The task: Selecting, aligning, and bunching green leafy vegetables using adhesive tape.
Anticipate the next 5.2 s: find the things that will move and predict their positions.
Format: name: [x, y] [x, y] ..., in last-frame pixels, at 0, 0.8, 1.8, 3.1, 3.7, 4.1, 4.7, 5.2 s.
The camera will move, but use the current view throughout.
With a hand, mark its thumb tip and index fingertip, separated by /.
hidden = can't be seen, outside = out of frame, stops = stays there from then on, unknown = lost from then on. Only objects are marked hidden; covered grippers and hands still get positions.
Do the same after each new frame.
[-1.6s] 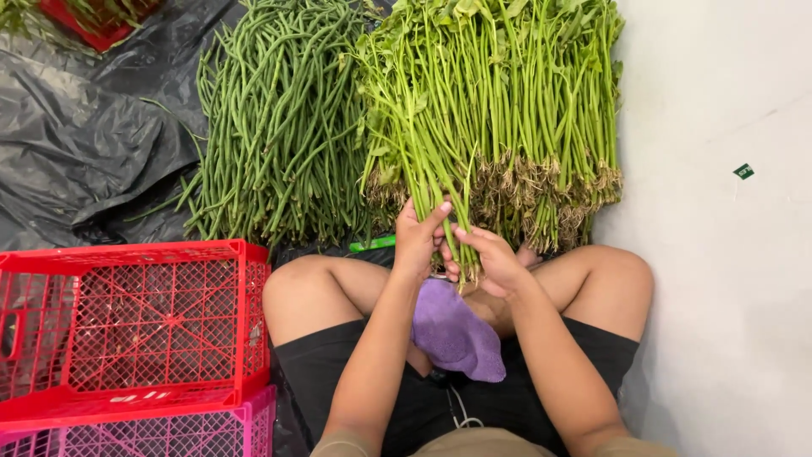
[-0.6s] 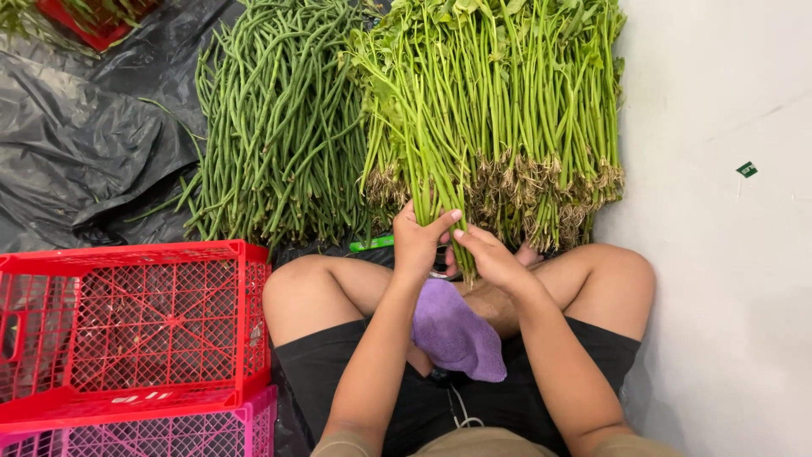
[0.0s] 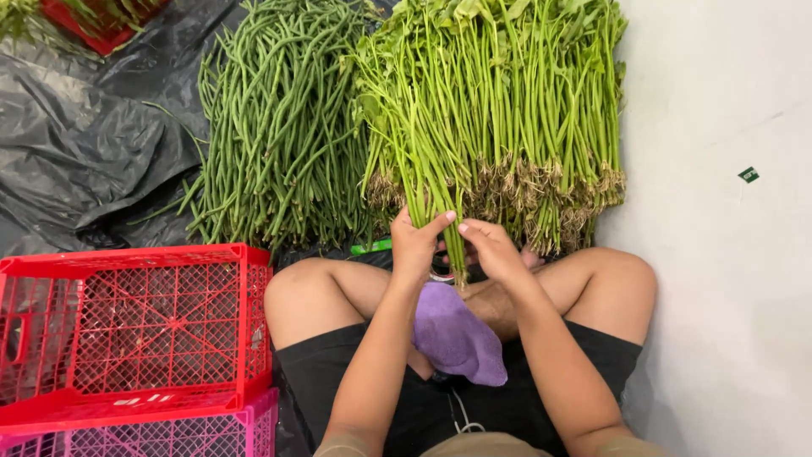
bunch of water spinach stalks: [425, 175] [416, 177] [420, 179] [389, 178] [370, 182] [371, 185] [389, 185] [388, 186]
left hand: [451, 212]/[437, 210] [446, 210]/[431, 209] [444, 207]/[437, 217] [422, 209]/[425, 203] [398, 198]/[397, 190] [401, 201]/[401, 194] [405, 198]/[418, 196] [421, 202]/[414, 187]
right hand: [457, 225]/[447, 224] [448, 225]/[438, 217] [450, 229]/[450, 193] [431, 222]/[430, 194] [432, 183]/[446, 174] [439, 185]/[445, 179] [435, 250]/[439, 241] [504, 230]/[482, 218]

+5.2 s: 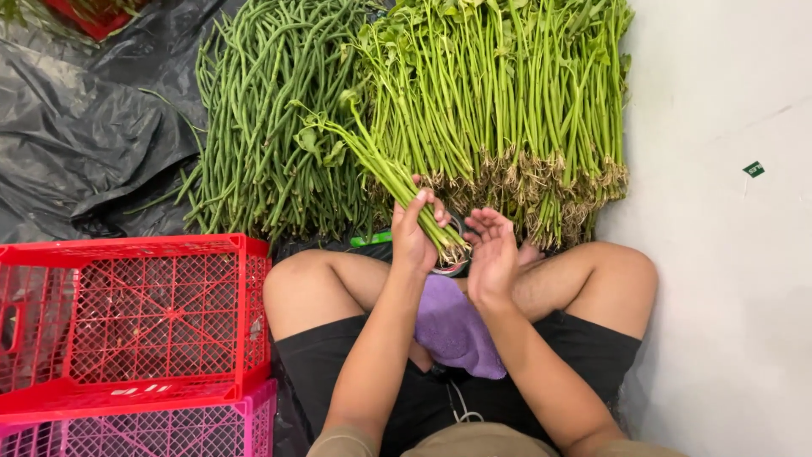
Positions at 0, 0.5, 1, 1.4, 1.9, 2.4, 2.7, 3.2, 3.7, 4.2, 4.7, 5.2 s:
bunch of water spinach stalks: [390, 176] [401, 175] [398, 166] [420, 145] [490, 147] [506, 148] [502, 151] [501, 149] [427, 151] [400, 156] [404, 156] [428, 176]
green printed tape roll: [448, 228] [448, 228] [448, 228] [448, 228] [448, 228] [448, 228] [448, 228] [448, 228] [448, 228] [446, 229] [482, 225] [469, 232]
left hand: [423, 193]/[416, 177] [449, 202]/[434, 185] [460, 208]/[440, 190] [468, 211]/[450, 196] [477, 225]/[465, 200] [489, 234]/[489, 226] [493, 238]/[492, 230] [482, 235]/[483, 233] [447, 202]/[448, 212] [432, 196]/[428, 212] [435, 212]/[429, 208] [460, 239]/[440, 258]
right hand: [508, 223]/[485, 210] [504, 212]/[476, 206] [518, 213]/[482, 215] [437, 213]/[440, 190] [462, 202]/[457, 190] [495, 150]/[501, 121] [486, 157]/[497, 135] [484, 160]/[502, 126] [469, 191]/[464, 187] [457, 230]/[452, 218] [481, 204]/[483, 192] [468, 219]/[470, 206]

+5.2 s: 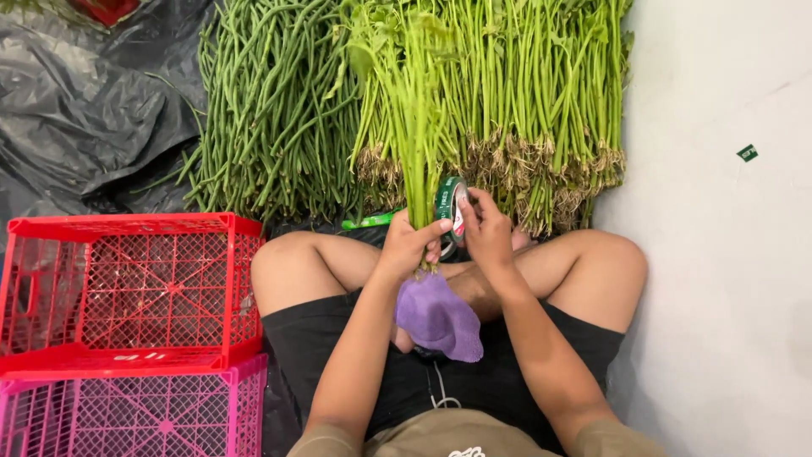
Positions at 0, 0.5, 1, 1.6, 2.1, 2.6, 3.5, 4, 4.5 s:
bunch of water spinach stalks: [419, 159] [397, 163] [392, 170] [396, 166] [398, 168] [403, 174] stops
green printed tape roll: [452, 211] [450, 194] [434, 224] [433, 220] [431, 217] [430, 211] [429, 214] [431, 215] [422, 210]
left hand: [449, 221]/[429, 239] [428, 212]/[433, 208] [421, 208]/[417, 218] [422, 209]/[418, 219] [420, 208]/[419, 219] [423, 209]/[427, 224] [425, 208]/[423, 223] [424, 209]/[421, 227] [425, 207]/[425, 231]
right hand: [462, 203]/[465, 190] [474, 208]/[474, 190] [447, 241]/[429, 225] [447, 235]/[431, 234] [438, 242]/[424, 216] [432, 241]/[419, 215] [436, 238]/[427, 230] [441, 233]/[431, 229] [431, 237]/[421, 228]

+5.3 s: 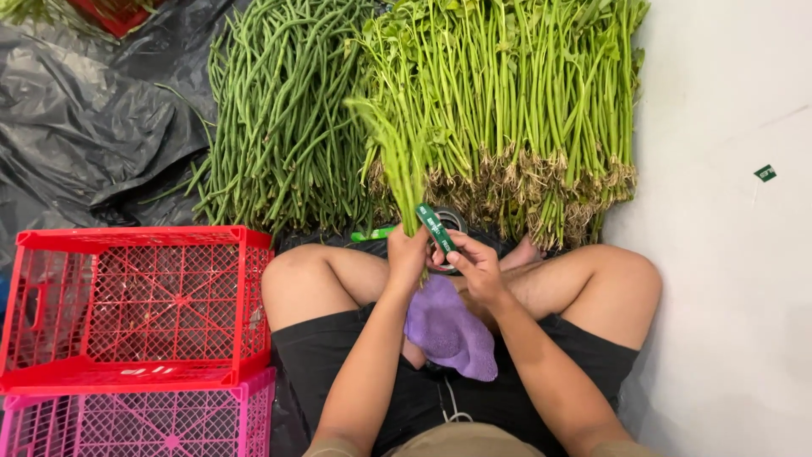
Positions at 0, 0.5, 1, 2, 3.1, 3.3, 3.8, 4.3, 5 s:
bunch of water spinach stalks: [405, 188] [389, 183] [393, 186] [398, 190] [398, 189] [407, 187] [409, 182] [383, 193] [389, 191]
green printed tape roll: [436, 234] [437, 232] [452, 225] [455, 224] [458, 218] [464, 222] [464, 227] [435, 213] [448, 214]
left hand: [428, 220]/[427, 238] [427, 218]/[422, 227] [431, 224]/[423, 232] [430, 224]/[430, 231] [443, 231]/[436, 227] [452, 240]/[441, 236] [447, 231]/[439, 236] [417, 219]/[425, 220] [429, 222]/[430, 222]
right hand: [444, 256]/[436, 252] [448, 251]/[453, 246] [443, 254]/[464, 225] [444, 259]/[496, 232] [444, 250]/[494, 212] [443, 250]/[498, 202] [447, 250]/[500, 222] [439, 258]/[469, 244] [458, 241]/[488, 224]

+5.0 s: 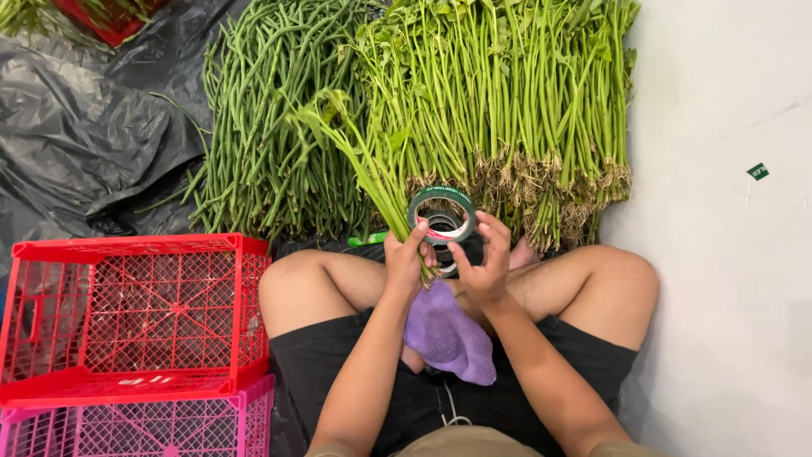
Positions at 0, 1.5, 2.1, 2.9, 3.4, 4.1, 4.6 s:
bunch of water spinach stalks: [382, 193] [391, 187] [402, 190] [399, 184] [405, 189] [400, 188] [401, 194]
green printed tape roll: [441, 215] [442, 235] [440, 237] [439, 229] [443, 227] [443, 232] [434, 232]
right hand: [451, 241]/[481, 224] [460, 245]/[452, 242] [452, 258]/[440, 249] [451, 233]/[444, 245] [459, 230]/[453, 245] [454, 246]/[442, 244] [440, 250]/[426, 231]

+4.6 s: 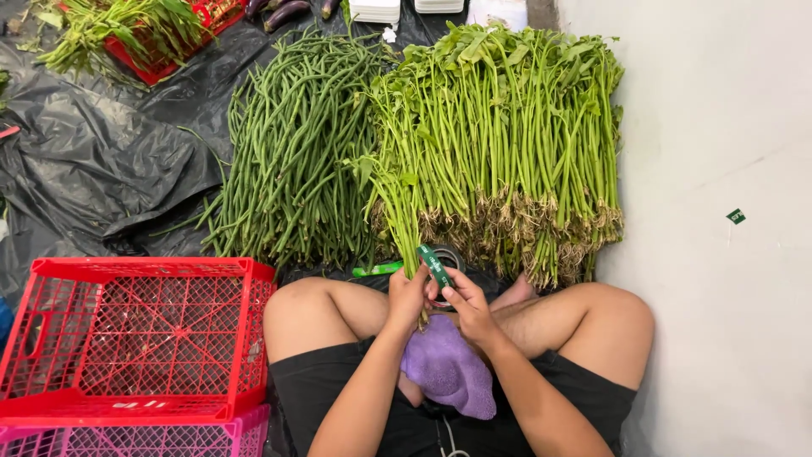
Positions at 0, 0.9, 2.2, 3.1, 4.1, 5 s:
left hand: [426, 263]/[429, 277] [429, 265]/[428, 287] [433, 266]/[426, 277] [426, 265]/[421, 274] [428, 266]/[424, 272] [427, 269]/[422, 260]
right hand: [441, 288]/[427, 269] [443, 290]/[428, 286] [456, 293]/[462, 293] [444, 300]/[452, 258] [447, 303]/[448, 257] [442, 298]/[458, 252]

